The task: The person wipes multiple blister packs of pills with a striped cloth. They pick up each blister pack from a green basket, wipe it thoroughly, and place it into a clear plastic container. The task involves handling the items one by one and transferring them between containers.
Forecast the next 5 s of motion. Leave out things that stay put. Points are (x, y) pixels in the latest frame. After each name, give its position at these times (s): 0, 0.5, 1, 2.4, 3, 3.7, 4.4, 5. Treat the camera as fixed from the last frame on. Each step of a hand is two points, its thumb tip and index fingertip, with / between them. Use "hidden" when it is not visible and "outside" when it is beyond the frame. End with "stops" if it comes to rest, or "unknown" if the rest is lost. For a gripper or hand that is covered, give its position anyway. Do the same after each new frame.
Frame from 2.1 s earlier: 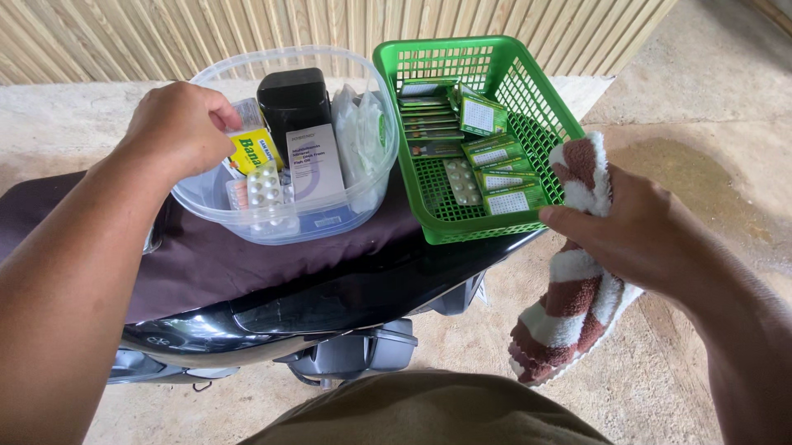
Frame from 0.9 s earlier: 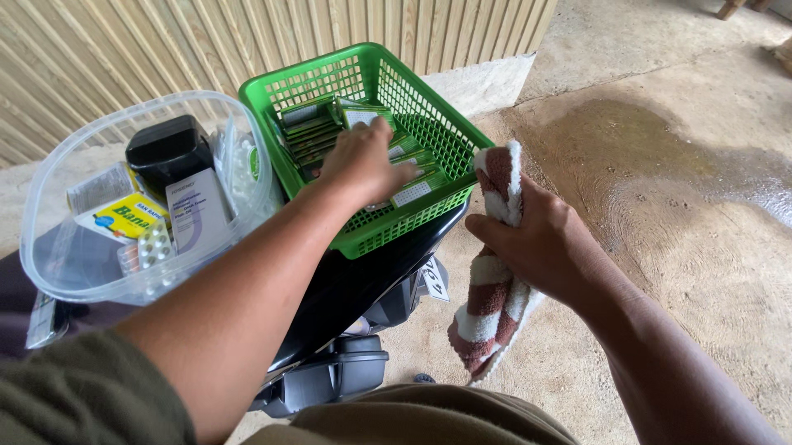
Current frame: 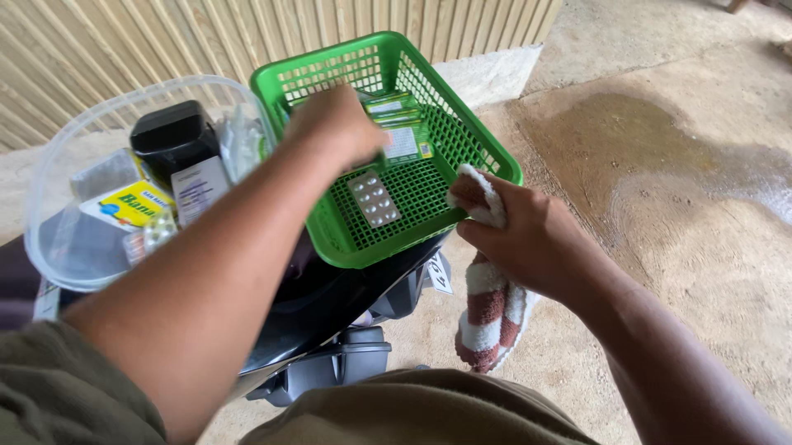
brown and white striped cloth: (491, 287) (493, 287) (505, 286) (308, 253) (297, 292) (304, 304) (292, 229) (304, 245)
silver blister pack: (374, 199) (380, 218) (341, 107) (275, 141) (178, 66) (201, 78) (213, 87) (229, 123)
left hand: (386, 141)/(353, 122) (384, 208)/(354, 155) (351, 114)/(363, 109) (241, 79)/(259, 38) (150, 41)/(233, 42) (144, 66)/(249, 71) (188, 82)/(262, 91) (221, 121)/(266, 117)
right hand: (459, 228)/(456, 197) (453, 237)/(463, 211) (458, 233)/(463, 198) (311, 149)/(315, 145) (226, 225)/(253, 223) (269, 269)/(277, 232) (287, 251)/(291, 202) (303, 262)/(308, 200)

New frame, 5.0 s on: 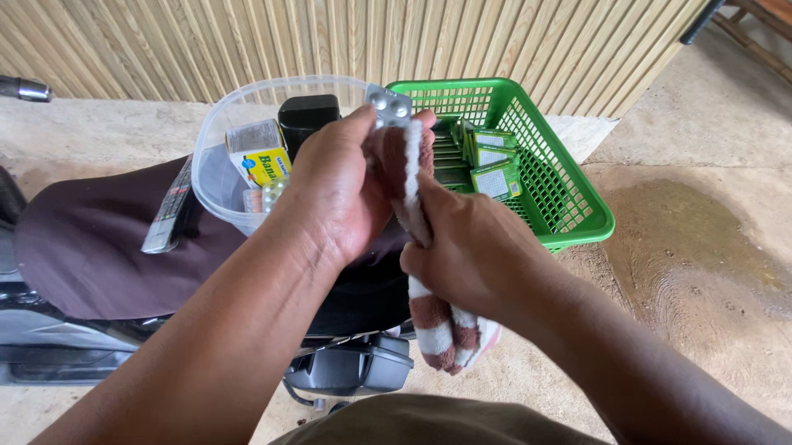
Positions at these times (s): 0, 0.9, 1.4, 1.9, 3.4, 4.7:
brown and white striped cloth: (418, 229) (432, 261) (434, 252) (437, 256) (440, 262) (483, 228)
silver blister pack: (389, 111) (388, 197) (389, 188) (387, 178) (375, 112) (395, 138)
left hand: (381, 109)/(415, 113) (384, 163)/(415, 169) (384, 147)/(419, 154) (386, 144)/(416, 146) (366, 105)/(401, 98) (392, 165)/(431, 122)
right hand: (418, 243)/(428, 191) (390, 237)/(409, 184) (412, 217)/(420, 179) (419, 219)/(427, 155) (420, 226)/(410, 163) (449, 200)/(452, 170)

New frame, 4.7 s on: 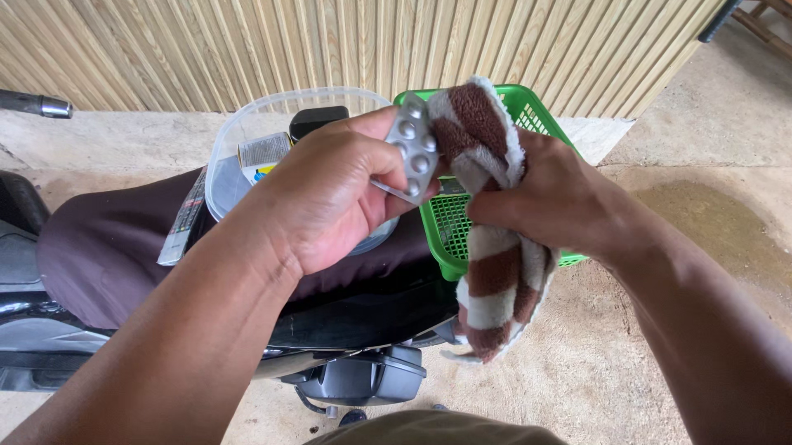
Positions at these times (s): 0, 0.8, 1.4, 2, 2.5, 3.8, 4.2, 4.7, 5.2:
brown and white striped cloth: (497, 237) (436, 226) (454, 234) (447, 231) (436, 263) (394, 233) (398, 232) (402, 230) (417, 223)
silver blister pack: (410, 148) (410, 147) (410, 146) (410, 157) (385, 184) (403, 130) (347, 142) (427, 152) (373, 166)
left hand: (407, 175)/(446, 132) (373, 103)/(416, 116) (357, 84)/(438, 133) (394, 100)/(449, 106) (374, 76)/(435, 101) (277, 40)/(367, 87) (306, 30)/(374, 71) (303, 48)/(399, 84) (366, 45)/(394, 73)
right hand: (463, 209)/(465, 178) (441, 236)/(431, 191) (467, 122)/(444, 127) (436, 137)/(443, 135) (400, 163)/(422, 159) (403, 242)/(421, 196) (404, 244)/(407, 151) (409, 250)/(410, 178) (415, 230)/(430, 168)

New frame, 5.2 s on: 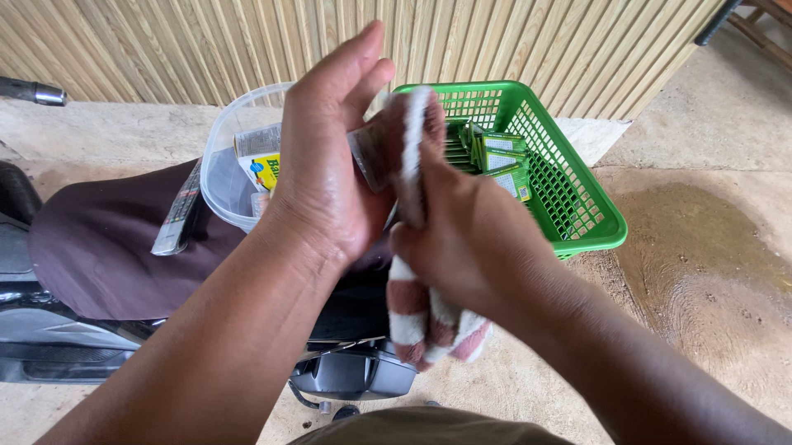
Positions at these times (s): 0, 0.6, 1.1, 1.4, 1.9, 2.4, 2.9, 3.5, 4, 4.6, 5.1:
brown and white striped cloth: (412, 216) (416, 206) (430, 245) (448, 225) (411, 244) (385, 271) (397, 263) (377, 273) (410, 265) (398, 254) (388, 224)
silver blister pack: (369, 157) (375, 169) (383, 144) (452, 93) (365, 135) (351, 96) (337, 98) (322, 101) (341, 115) (363, 132) (332, 119)
left hand: (362, 33)/(391, 64) (309, 36)/(422, 87) (343, 32)/(446, 99) (411, 64)/(461, 133) (375, 69)/(419, 79) (340, 70)/(431, 72) (349, 71)/(431, 85) (285, 50)/(361, 58) (281, 58)/(411, 68) (323, 66)/(392, 74) (300, 67)/(350, 66)
right hand: (410, 223)/(426, 161) (404, 215)/(399, 155) (410, 188)/(420, 124) (487, 114)/(467, 132) (413, 150)/(403, 179) (365, 178)/(385, 211) (372, 152)/(391, 187) (341, 193)/(366, 215) (354, 144)/(391, 178) (378, 155)/(396, 204) (375, 234)/(386, 217)

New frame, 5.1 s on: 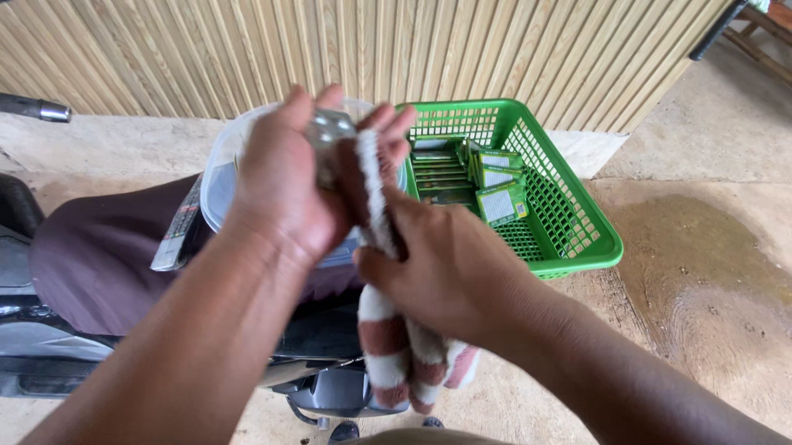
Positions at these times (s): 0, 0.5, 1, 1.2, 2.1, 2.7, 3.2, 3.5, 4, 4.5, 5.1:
brown and white striped cloth: (384, 241) (384, 239) (369, 251) (401, 280) (384, 237) (399, 277) (390, 234) (385, 238) (366, 255) (399, 280) (375, 244)
silver blister pack: (329, 138) (345, 128) (344, 127) (366, 159) (350, 113) (364, 167) (353, 145) (346, 132) (329, 124) (362, 147) (343, 122)
left hand: (298, 90)/(347, 87) (321, 92)/(383, 89) (310, 83)/(374, 82) (332, 88)/(403, 92) (331, 94)/(403, 102) (342, 94)/(414, 109) (317, 85)/(412, 116) (304, 62)/(386, 90) (281, 61)/(365, 86) (330, 70)/(407, 104) (312, 76)/(388, 110)
right hand: (370, 252)/(382, 234) (380, 257)/(381, 205) (375, 271)/(375, 205) (382, 236)/(398, 195) (380, 248)/(384, 190) (385, 238)/(397, 181) (379, 248)/(391, 178) (388, 251)/(391, 195) (376, 269)/(375, 193) (381, 230)/(396, 181) (380, 251)/(383, 178)

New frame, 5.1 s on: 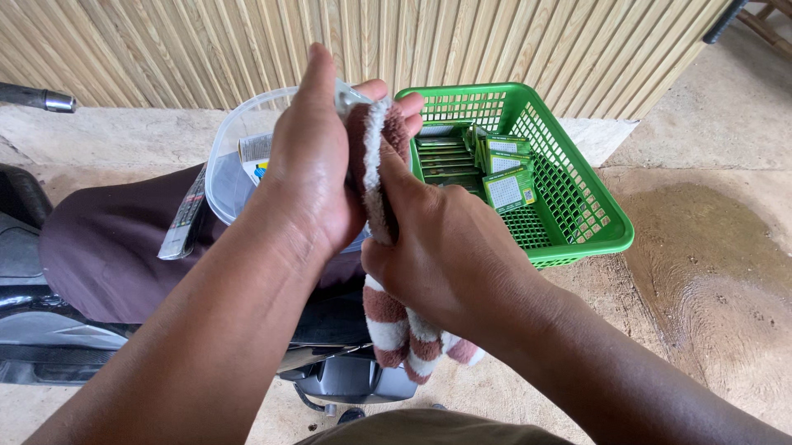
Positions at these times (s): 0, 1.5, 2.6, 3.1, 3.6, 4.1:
brown and white striped cloth: (381, 229) (398, 215) (399, 248) (419, 231) (382, 233) (346, 239)
silver blister pack: (349, 104) (365, 110) (355, 118) (393, 107) (351, 105) (351, 124)
left hand: (317, 56)/(394, 91) (320, 40)/(401, 69) (347, 57)/(385, 75) (311, 57)/(410, 113) (334, 67)/(380, 61) (278, 91)/(385, 105)
right hand: (387, 235)/(390, 162) (389, 224)/(397, 152) (398, 203)/(398, 150) (425, 114)/(412, 123) (393, 171)/(396, 140) (378, 271)/(361, 153)

